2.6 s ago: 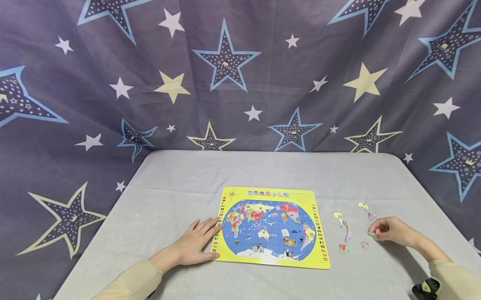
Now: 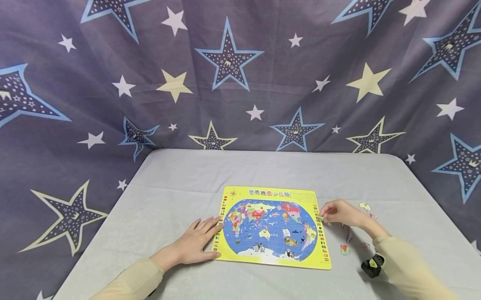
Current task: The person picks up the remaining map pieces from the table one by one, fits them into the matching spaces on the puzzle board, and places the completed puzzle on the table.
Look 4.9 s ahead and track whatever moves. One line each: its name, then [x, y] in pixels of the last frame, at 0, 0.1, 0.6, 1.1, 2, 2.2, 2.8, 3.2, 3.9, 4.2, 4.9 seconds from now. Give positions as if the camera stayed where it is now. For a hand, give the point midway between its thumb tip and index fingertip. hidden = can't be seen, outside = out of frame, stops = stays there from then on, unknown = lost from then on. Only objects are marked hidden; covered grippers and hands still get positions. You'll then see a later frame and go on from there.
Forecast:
small narrow green map piece: [320, 218] [319, 217] [310, 217] [304, 218] [298, 219] stops
right hand: [317, 217] [315, 217] [306, 216] [300, 216] [293, 217] stops

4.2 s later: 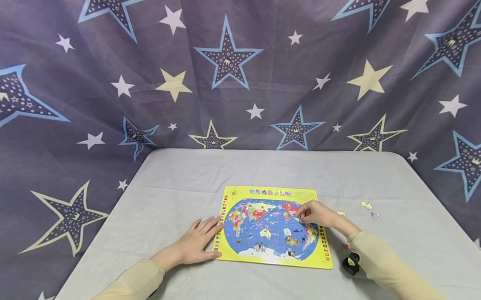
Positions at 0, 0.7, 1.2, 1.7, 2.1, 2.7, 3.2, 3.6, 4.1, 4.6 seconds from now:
right hand: [292, 219] [292, 218] [293, 217] [294, 217] [297, 215] [307, 211] [320, 209] [329, 208] [336, 205] [343, 203]

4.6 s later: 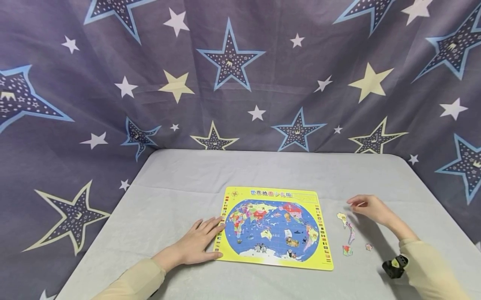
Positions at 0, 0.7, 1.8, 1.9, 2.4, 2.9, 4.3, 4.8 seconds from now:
right hand: [344, 205] [352, 203] [359, 204] [359, 205] [360, 206] [360, 206] [359, 205] [355, 203]

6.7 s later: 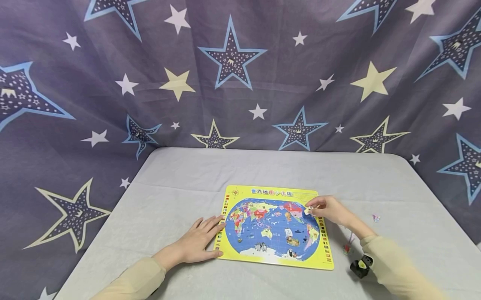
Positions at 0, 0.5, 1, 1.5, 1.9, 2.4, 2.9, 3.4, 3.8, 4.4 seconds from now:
pale yellow Australia map piece: [309, 211] [292, 216] [281, 220] [274, 225] [268, 228] [267, 230] stops
right hand: [302, 209] [288, 214] [276, 218] [268, 222] [264, 225] [261, 228] [261, 229] stops

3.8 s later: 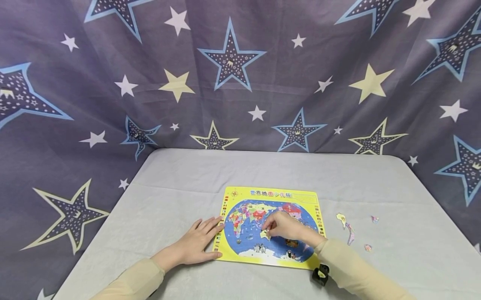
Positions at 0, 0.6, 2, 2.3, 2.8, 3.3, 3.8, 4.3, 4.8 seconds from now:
right hand: [259, 232] [259, 233] [260, 236] [260, 237] [265, 234] [276, 229] [287, 225] [299, 221] [313, 214]

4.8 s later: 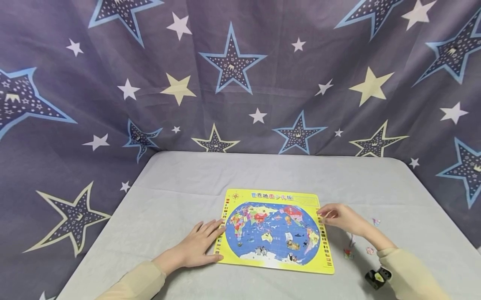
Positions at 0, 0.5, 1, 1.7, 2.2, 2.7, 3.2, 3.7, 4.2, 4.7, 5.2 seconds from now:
right hand: [315, 217] [323, 215] [329, 216] stops

